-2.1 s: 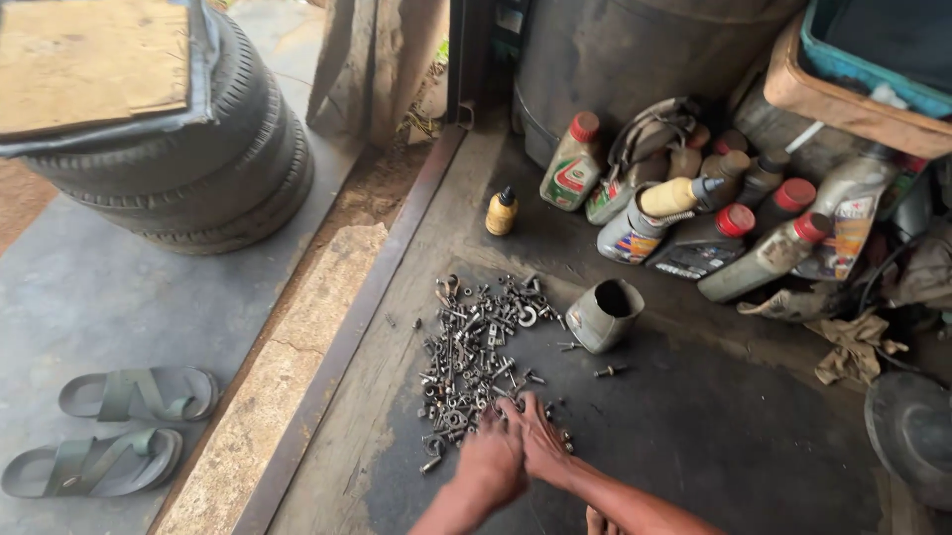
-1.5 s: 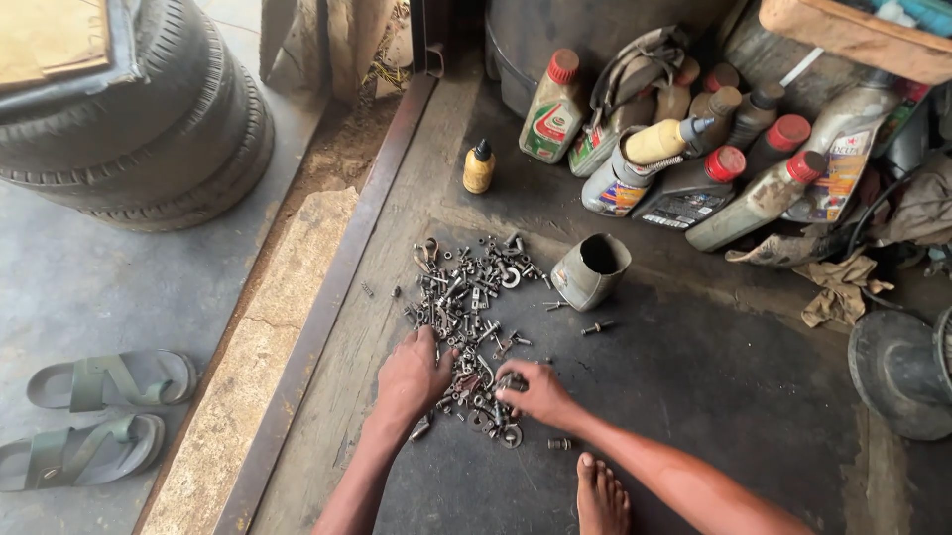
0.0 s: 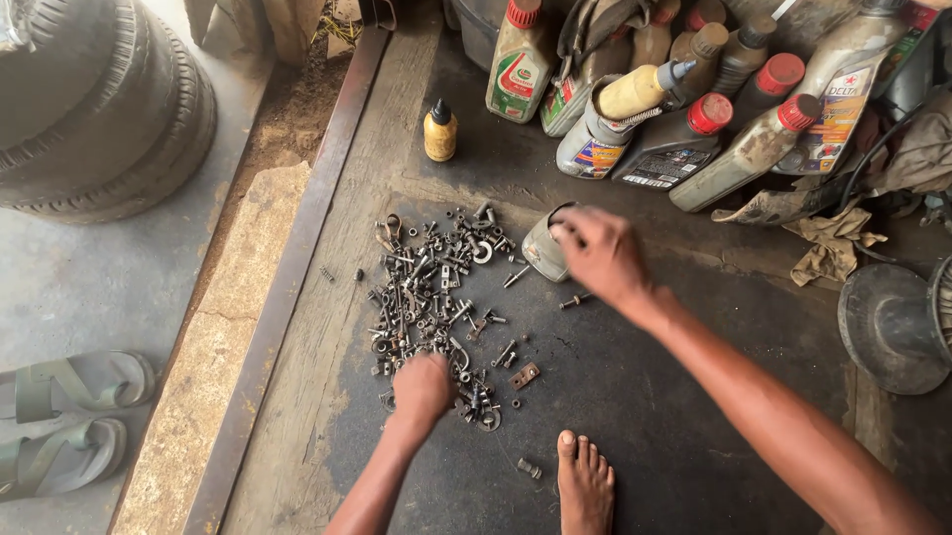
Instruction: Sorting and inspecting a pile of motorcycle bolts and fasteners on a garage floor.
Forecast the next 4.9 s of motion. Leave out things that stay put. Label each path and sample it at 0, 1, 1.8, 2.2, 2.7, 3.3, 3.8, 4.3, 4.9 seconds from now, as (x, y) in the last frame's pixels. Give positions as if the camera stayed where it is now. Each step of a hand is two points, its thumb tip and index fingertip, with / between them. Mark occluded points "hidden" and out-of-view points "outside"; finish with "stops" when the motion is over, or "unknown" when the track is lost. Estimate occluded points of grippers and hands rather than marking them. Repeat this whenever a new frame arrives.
pile of metal bolts, nuts and washers: (434, 305) (437, 309) (432, 340) (425, 339) (438, 365) (446, 384) (447, 399) (452, 398) (460, 400)
left hand: (438, 374)/(433, 371) (424, 360)/(368, 358) (397, 382)/(343, 359) (438, 377)/(381, 349) (431, 400)/(403, 345) (455, 415)/(420, 363) (438, 410)/(420, 375) (437, 389)/(438, 376) (446, 371)/(443, 369)
right hand: (550, 239)/(555, 228) (570, 318)/(574, 292) (452, 254)/(467, 223) (431, 332)/(440, 297) (486, 429)/(439, 352) (467, 422)/(429, 343) (467, 407)/(439, 360) (468, 402)/(453, 361) (448, 354)/(445, 366)

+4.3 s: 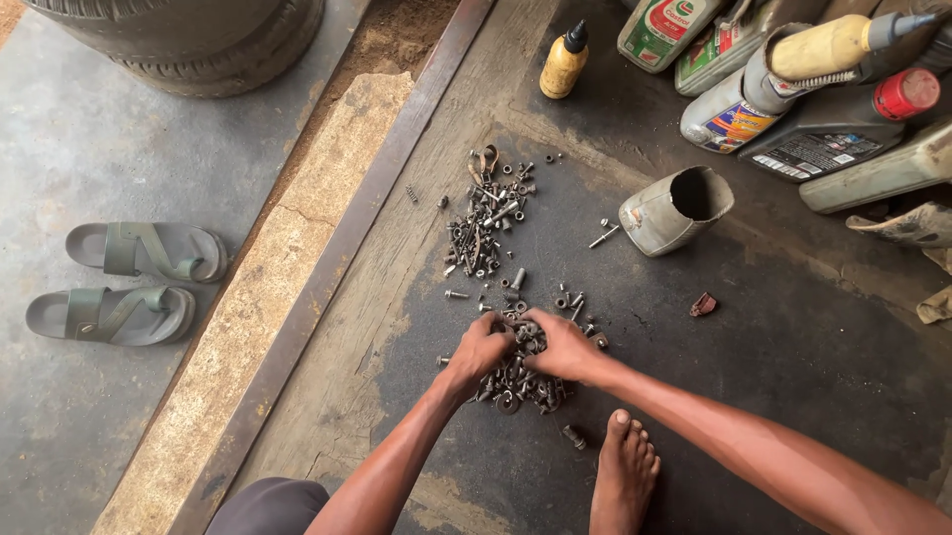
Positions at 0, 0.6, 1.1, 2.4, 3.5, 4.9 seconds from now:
pile of metal bolts, nuts and washers: (519, 354) (535, 359) (537, 359) (543, 360) (539, 366) (537, 371)
left hand: (509, 342)/(510, 329) (528, 327)/(520, 323) (513, 314)/(515, 316) (511, 308)/(516, 313) stops
right hand: (534, 363)/(527, 318) (535, 310)/(527, 322) (545, 315)/(534, 309) (682, 205)/(706, 184) (705, 216)/(722, 205) (648, 379)/(647, 346)

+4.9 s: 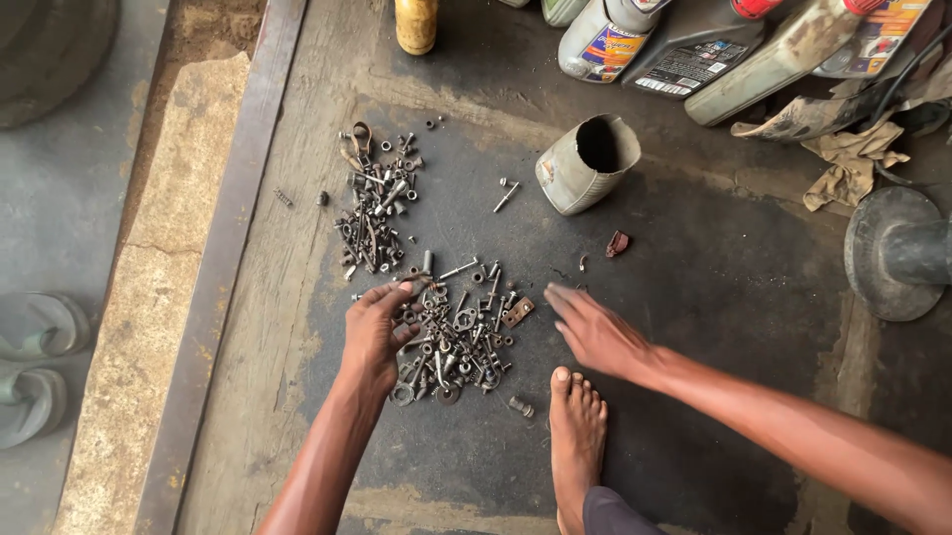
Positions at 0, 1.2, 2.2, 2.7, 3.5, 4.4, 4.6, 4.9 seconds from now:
pile of metal bolts, nuts and washers: (451, 339) (447, 335) (442, 346) (437, 328) (433, 325) (453, 319) (452, 333) (453, 334)
left hand: (405, 284)/(404, 288) (408, 335)/(408, 312) (401, 389)/(379, 329) (448, 349)/(421, 320) (410, 310)/(423, 311) (411, 303)/(425, 313) stops
right hand: (566, 316)/(559, 284) (446, 290)/(436, 244) (473, 405)/(427, 347) (445, 360)/(419, 319) (437, 334)/(423, 309) (459, 313)/(451, 290) (558, 208)/(554, 174) (615, 150)/(609, 128)

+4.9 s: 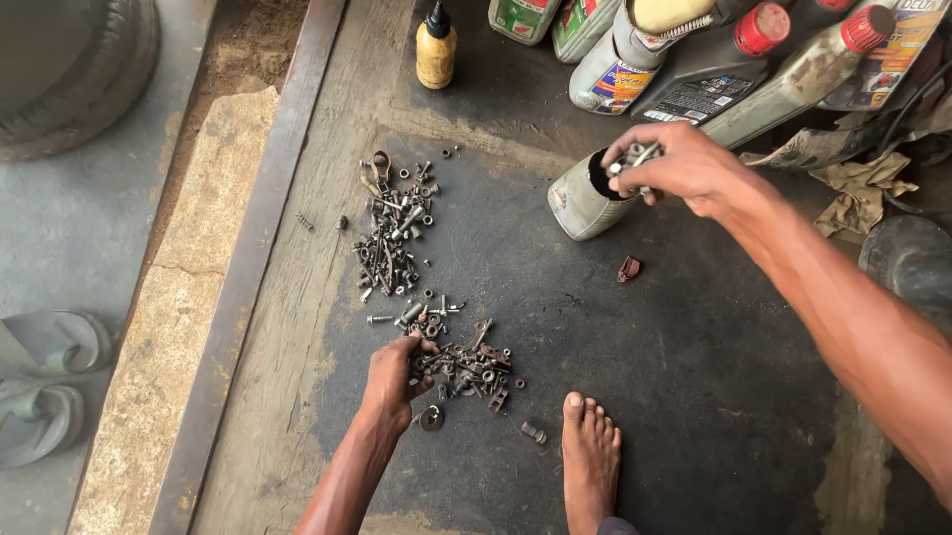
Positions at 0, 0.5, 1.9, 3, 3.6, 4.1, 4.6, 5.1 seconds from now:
pile of metal bolts, nuts and washers: (461, 366) (453, 368) (387, 282) (430, 364) (446, 368) (451, 367) (471, 354) (496, 357)
left hand: (414, 333)/(426, 347) (417, 335)/(427, 349) (335, 262)/(289, 233) (398, 338)/(396, 304) (422, 339)/(417, 310) (435, 329)/(439, 309) (451, 319)/(464, 311) (470, 320)/(477, 307)
right hand: (612, 187)/(605, 167) (594, 158)/(606, 153) (377, 266)/(359, 226) (457, 394)/(426, 322) (466, 418)/(437, 334) (455, 382)/(443, 325) (465, 365)/(479, 310) (509, 322)/(492, 316)

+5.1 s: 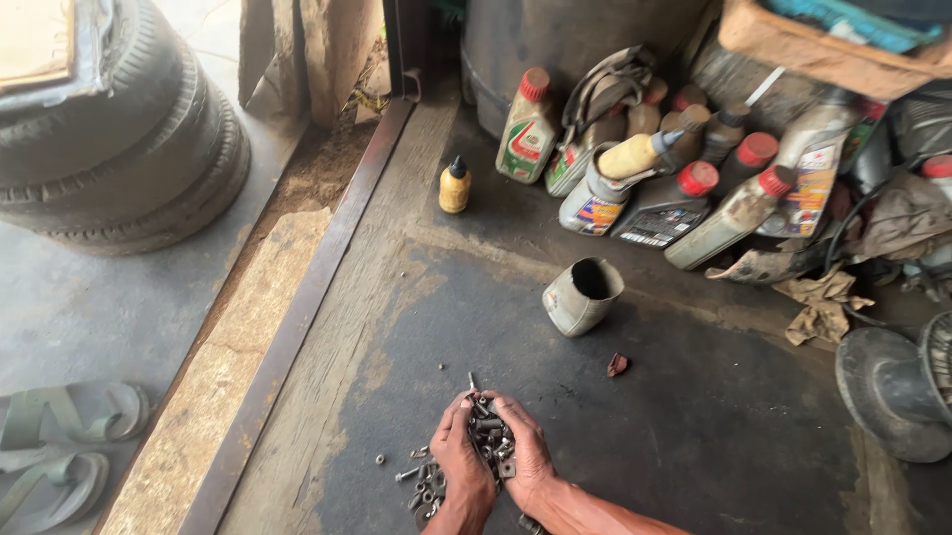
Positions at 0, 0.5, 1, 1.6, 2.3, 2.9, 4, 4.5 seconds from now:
cut-open grey plastic container: (582, 296) (582, 296) (582, 296) (582, 296) hidden hidden (579, 306) (530, 339)
pile of metal bolts, nuts and washers: (488, 437) (559, 395) (585, 377) (644, 310) (619, 281) (634, 271) (491, 431) (491, 431)
left hand: (466, 403)/(473, 392) (537, 399)/(547, 377) (602, 386)/(597, 361) (605, 300)/(613, 289) (576, 270)/(587, 265) (584, 257)/(599, 262) (454, 374)/(464, 365) (410, 375)/(421, 365)
right hand: (500, 402)/(485, 398) (573, 373)/(562, 359) (587, 371)/(561, 355) (636, 313)/(620, 299) (607, 270)/(601, 265) (615, 257)/(600, 269) (586, 304)/(601, 274) (534, 352)/(540, 345)

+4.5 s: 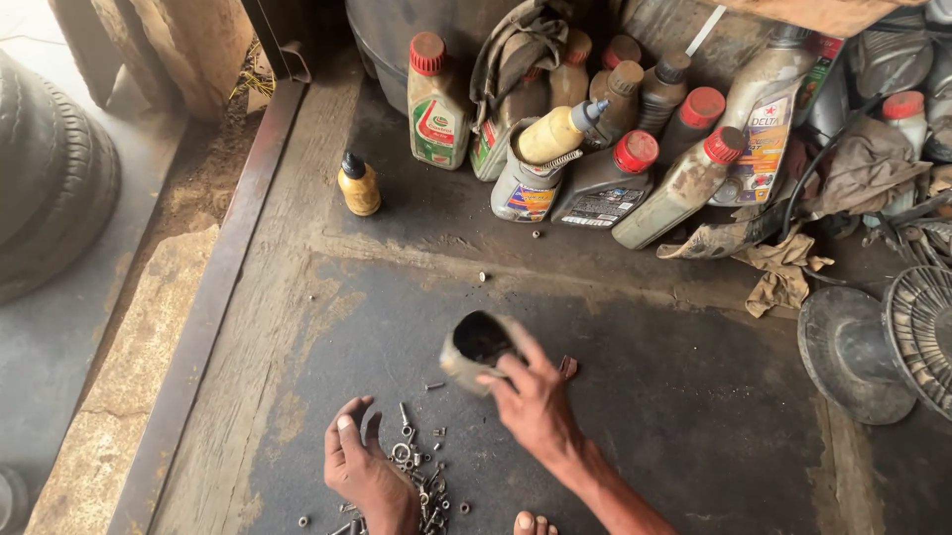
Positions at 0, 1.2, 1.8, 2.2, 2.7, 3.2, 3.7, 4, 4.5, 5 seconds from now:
cut-open grey plastic container: (482, 351) (427, 314) stops
pile of metal bolts, nuts and washers: (416, 487) (416, 487) (382, 509) (370, 505) outside outside outside (346, 533) stops
left hand: (340, 422)/(354, 407) (354, 420)/(365, 415) outside/(317, 528) outside/(361, 504) outside/(346, 496) outside/(352, 511) outside/(365, 504) outside/(379, 488) outside/(400, 490) (407, 518)/(397, 494)
right hand: (481, 373)/(488, 363) (492, 288)/(492, 273) (420, 431)/(417, 390) (312, 356)/(297, 316) (396, 457)/(376, 444) outside/(393, 483) outside/(397, 498) outside/(380, 507) (411, 517)/(394, 481) (408, 506)/(403, 485)

